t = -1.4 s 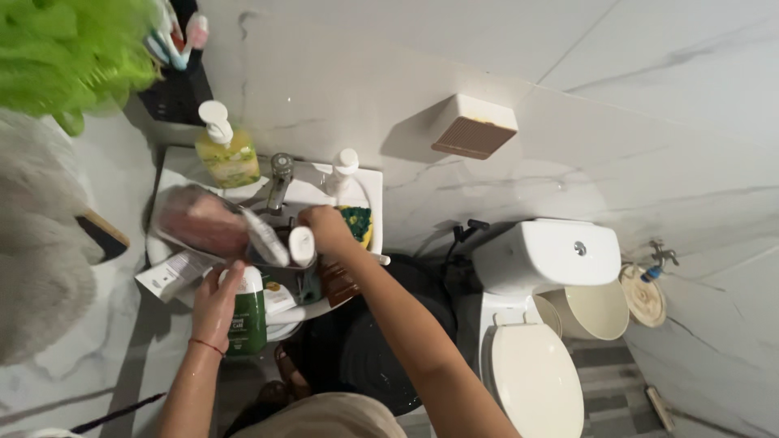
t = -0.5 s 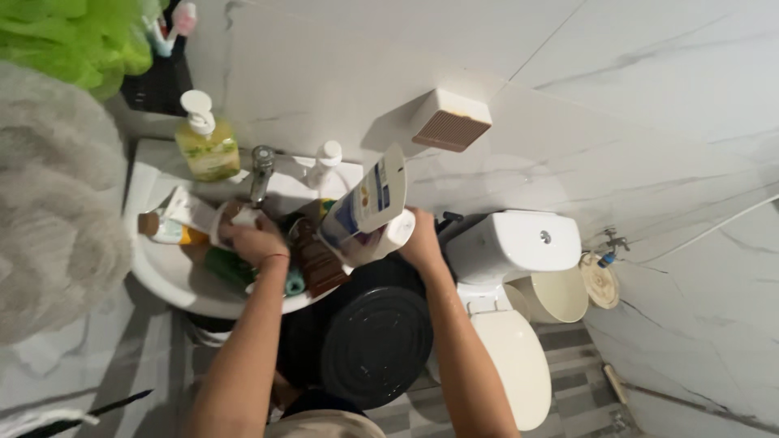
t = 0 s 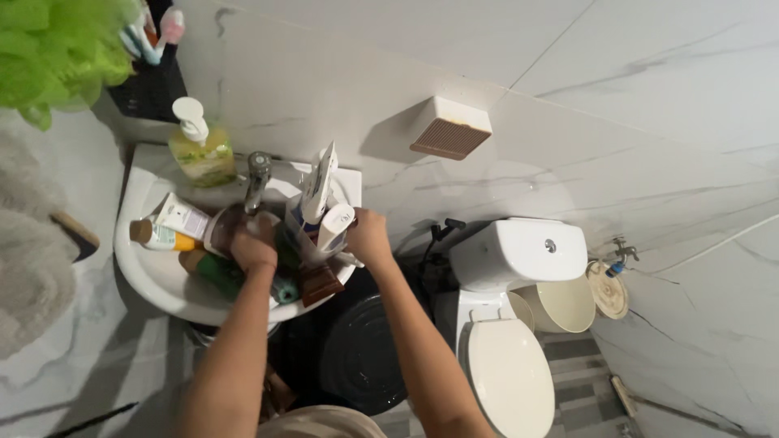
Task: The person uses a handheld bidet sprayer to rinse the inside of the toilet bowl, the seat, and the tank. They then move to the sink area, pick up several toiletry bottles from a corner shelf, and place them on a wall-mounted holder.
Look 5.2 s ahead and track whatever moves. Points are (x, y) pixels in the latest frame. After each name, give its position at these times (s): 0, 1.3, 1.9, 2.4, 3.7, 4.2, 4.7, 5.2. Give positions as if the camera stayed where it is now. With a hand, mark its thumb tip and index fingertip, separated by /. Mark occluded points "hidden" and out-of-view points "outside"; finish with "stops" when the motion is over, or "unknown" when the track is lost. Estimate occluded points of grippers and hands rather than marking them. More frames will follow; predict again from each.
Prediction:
green and white shampoo bottle with brown cap: (268, 234) (249, 236) (220, 234) (180, 273) (233, 276) (230, 275) (232, 270) (245, 268)
green and white conditioner tube: (223, 275) (223, 275) (254, 274) (238, 257) (248, 218) (248, 242) (244, 278) (255, 297)
white Cream Silk tube: (319, 190) (323, 198) (304, 160) stops
left hand: (266, 216)/(248, 214) (262, 226)/(248, 219) (209, 203)/(191, 209) (169, 251)/(175, 248) (224, 263)/(229, 251) (223, 263)/(230, 251) (236, 258)/(229, 264) (260, 279)/(242, 274)
right hand: (353, 222)/(348, 218) (348, 232)/(345, 223) (295, 279)/(297, 278) (266, 280)/(269, 261) (258, 215)/(259, 222) (254, 227)/(257, 223) (247, 237)/(268, 231) (261, 224)/(265, 220)

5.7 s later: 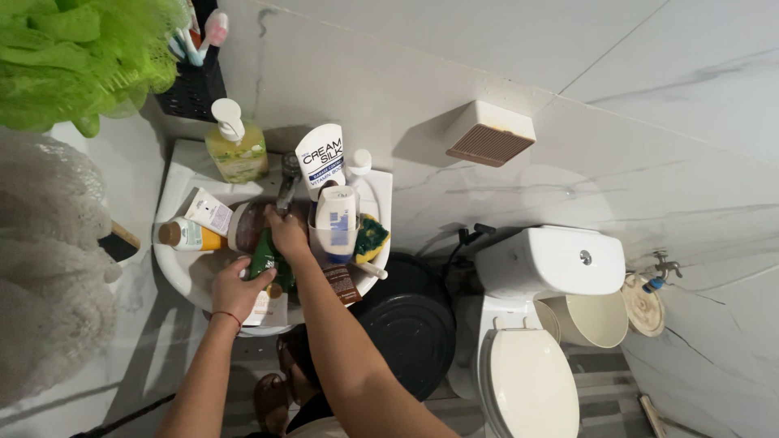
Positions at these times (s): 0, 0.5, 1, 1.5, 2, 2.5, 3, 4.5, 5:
green and white shampoo bottle with brown cap: (262, 260) (254, 275) (234, 282) (274, 282) (231, 281) (465, 344) outside outside outside
green and white conditioner tube: (268, 296) (264, 258) (240, 271) (257, 262) (232, 280) (460, 373) outside outside outside
left hand: (274, 272)/(254, 262) (264, 270)/(247, 263) (221, 261)/(210, 259) (260, 281)/(238, 281) (219, 297)/(198, 285) (422, 390)/(426, 350) outside outside outside
right hand: (269, 213)/(272, 212) (269, 253)/(282, 247) (273, 237)/(290, 240) (272, 210)/(277, 217) (269, 245)/(278, 233) (492, 397)/(478, 367) outside outside outside

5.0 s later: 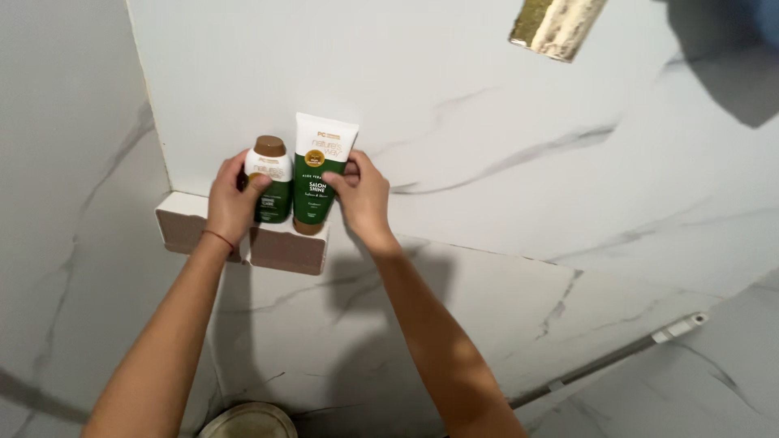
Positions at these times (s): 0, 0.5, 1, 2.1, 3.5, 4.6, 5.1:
green and white shampoo bottle with brown cap: (269, 180) (268, 162) (264, 155) hidden hidden hidden hidden
green and white conditioner tube: (319, 173) (321, 158) (310, 145) hidden hidden hidden hidden
right hand: (327, 178)/(335, 165) (323, 191)/(338, 173) (291, 176)/(333, 171) outside unknown

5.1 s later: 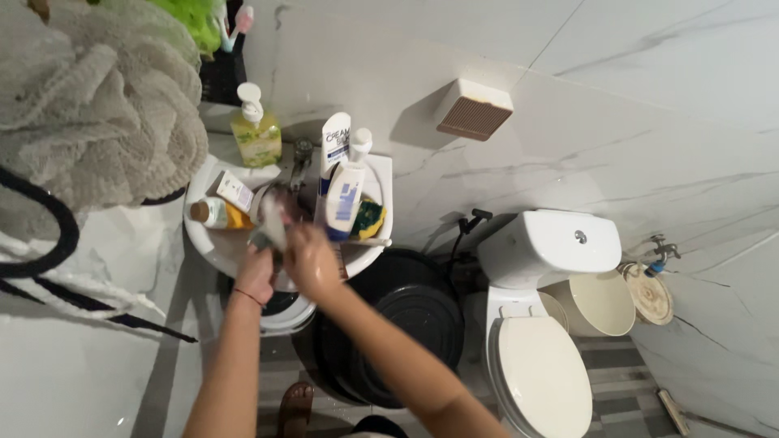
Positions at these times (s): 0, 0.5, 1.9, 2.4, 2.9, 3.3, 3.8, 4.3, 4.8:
mesh soap pouches with teal and purple soap: (269, 231) (279, 233) (269, 243) (385, 328) outside outside outside outside outside
left hand: (274, 250)/(273, 239) (284, 244)/(279, 229) (259, 223)/(255, 225) (389, 302)/(388, 300) outside outside outside outside outside
right hand: (292, 246)/(292, 241) (297, 252)/(298, 234) (271, 160)/(285, 156) (436, 305)/(418, 288) outside outside outside outside outside

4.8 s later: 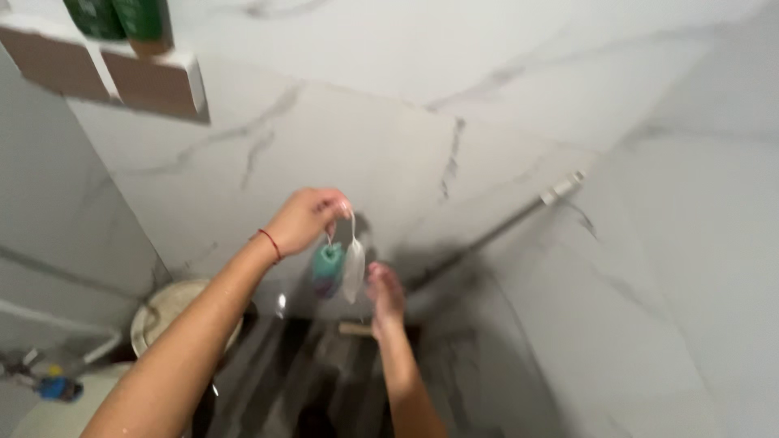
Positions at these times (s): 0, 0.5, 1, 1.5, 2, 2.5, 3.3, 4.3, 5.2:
mesh soap pouches with teal and purple soap: (336, 269) (261, 191) (170, 152) (166, 153) (161, 141) (145, 170) (121, 138) (131, 130) (134, 110)
left hand: (344, 206)/(344, 217) (271, 145)/(260, 157) (163, 96)/(175, 106) (153, 84)/(166, 96) (158, 99)/(173, 111) (170, 113)/(178, 118) (144, 88)/(144, 92) (137, 90)/(147, 80) (128, 104)/(110, 77)
right hand: (376, 267)/(371, 258) (271, 168)/(271, 165) (203, 135)/(203, 136) (199, 131)/(199, 134) (190, 121)/(189, 122) (181, 119)/(179, 119) (176, 93)/(175, 100) (147, 112)/(144, 116) (162, 113)/(170, 108)

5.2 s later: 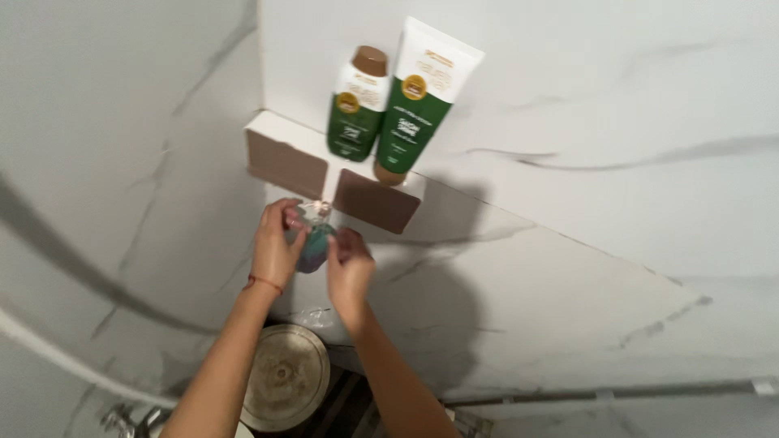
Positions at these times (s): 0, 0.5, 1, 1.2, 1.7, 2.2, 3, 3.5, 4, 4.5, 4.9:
mesh soap pouches with teal and purple soap: (313, 245) (321, 282) hidden hidden hidden hidden hidden hidden hidden hidden hidden
left hand: (302, 231)/(291, 206) outside outside unknown
right hand: (331, 240)/(338, 232) outside outside outside unknown

